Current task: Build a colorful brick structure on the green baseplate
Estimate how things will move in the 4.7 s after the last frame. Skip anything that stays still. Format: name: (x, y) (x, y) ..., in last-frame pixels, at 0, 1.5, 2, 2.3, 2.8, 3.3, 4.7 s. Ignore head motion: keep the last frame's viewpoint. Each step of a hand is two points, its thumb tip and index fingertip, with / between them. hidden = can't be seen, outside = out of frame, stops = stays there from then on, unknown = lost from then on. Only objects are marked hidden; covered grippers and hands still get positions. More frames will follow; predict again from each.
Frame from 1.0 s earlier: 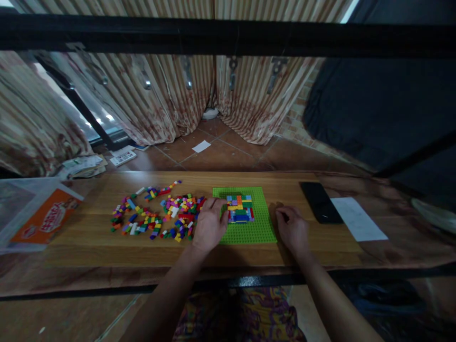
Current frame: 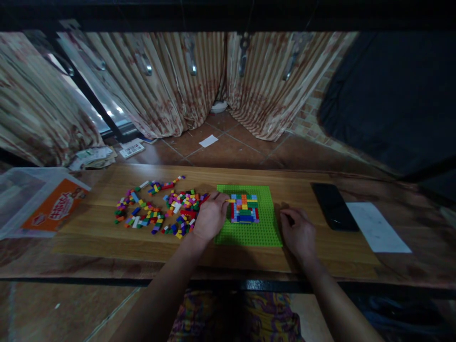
left hand: (226, 202)/(230, 204) (229, 205)/(234, 205) (234, 209)/(240, 208) (234, 209)/(239, 207) (233, 208)/(235, 202) (231, 208)/(230, 198) (237, 200)/(229, 197)

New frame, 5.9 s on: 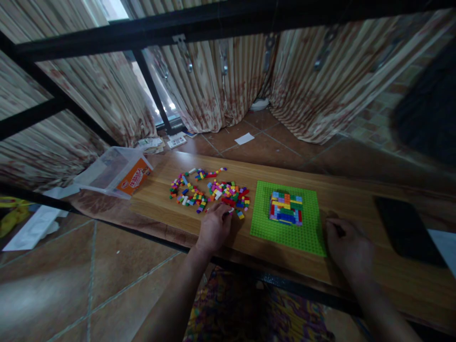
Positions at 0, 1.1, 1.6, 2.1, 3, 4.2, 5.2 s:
small pale blue brick: hidden hidden hidden hidden hidden (241, 189) (259, 193)
left hand: (228, 213)/(233, 211) (240, 205)/(240, 205) (259, 197)/(263, 201) (248, 206)/(253, 207) (207, 207)/(212, 203) (239, 189)/(239, 188) (235, 208)/(238, 207)

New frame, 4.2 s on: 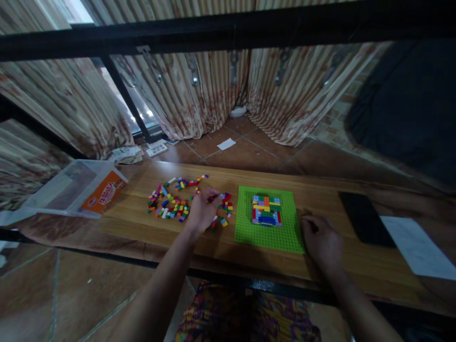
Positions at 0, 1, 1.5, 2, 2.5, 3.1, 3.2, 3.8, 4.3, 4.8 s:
small pale blue brick: (222, 197) (240, 200) (248, 201) (252, 199) stops
left hand: (220, 197)/(221, 196) (218, 217)/(221, 216) (245, 203)/(250, 200) (250, 202)/(255, 200) unknown

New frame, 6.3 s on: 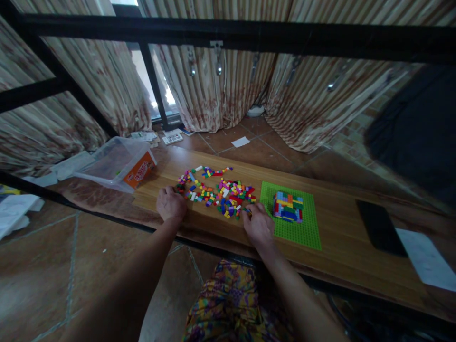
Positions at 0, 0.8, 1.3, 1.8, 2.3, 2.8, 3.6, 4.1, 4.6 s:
right hand: (245, 211)/(245, 209) (245, 208)/(241, 206) (229, 196)/(225, 194) (232, 198)/(228, 196) (227, 205)/(224, 204) (223, 201)/(222, 201) (304, 213)/(300, 212) (299, 208)/(292, 207) (299, 208)/(291, 208)

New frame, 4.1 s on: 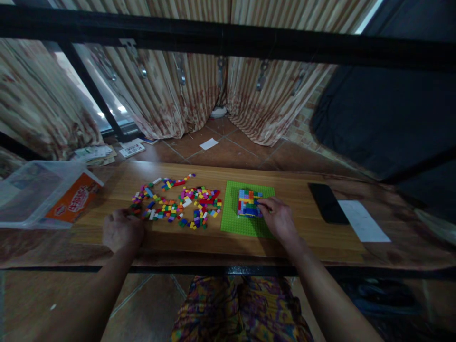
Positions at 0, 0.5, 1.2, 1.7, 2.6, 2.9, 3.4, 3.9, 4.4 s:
long red brick: (214, 196) (214, 196) (214, 196) (214, 196) (213, 197) (247, 218) (262, 207) stops
right hand: (261, 205)/(256, 204) (260, 205)/(255, 206) (262, 203)/(257, 205) (211, 222)/(206, 224) (211, 204)/(207, 203) (246, 216)/(245, 211) (260, 210)/(262, 209) (257, 209)/(258, 210) (258, 209)/(259, 211)

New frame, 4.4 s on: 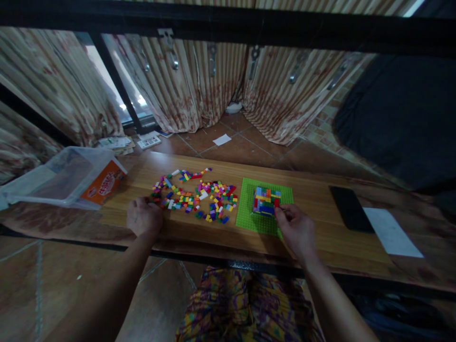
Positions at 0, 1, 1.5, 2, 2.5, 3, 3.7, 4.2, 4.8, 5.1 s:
white brick: (203, 196) (203, 196) (203, 196) (202, 197) (208, 200) (241, 204) (289, 208) (276, 200) stops
long red brick: (276, 203) (224, 215) stops
left hand: (149, 203)/(149, 200) (149, 204)/(150, 200) (149, 204)/(150, 201) (149, 205)/(150, 202) (151, 203)/(150, 200) (218, 212)/(217, 212) (204, 198)/(205, 196) (236, 203)/(240, 193) (273, 215)/(276, 203) (272, 214)/(274, 203)
right hand: (276, 207)/(276, 209) (233, 209)/(229, 208) (228, 207)/(227, 206) (202, 199)/(199, 202) (208, 196)/(206, 199) (213, 207)/(213, 210) (291, 208)/(295, 209) (278, 200)/(280, 201) stops

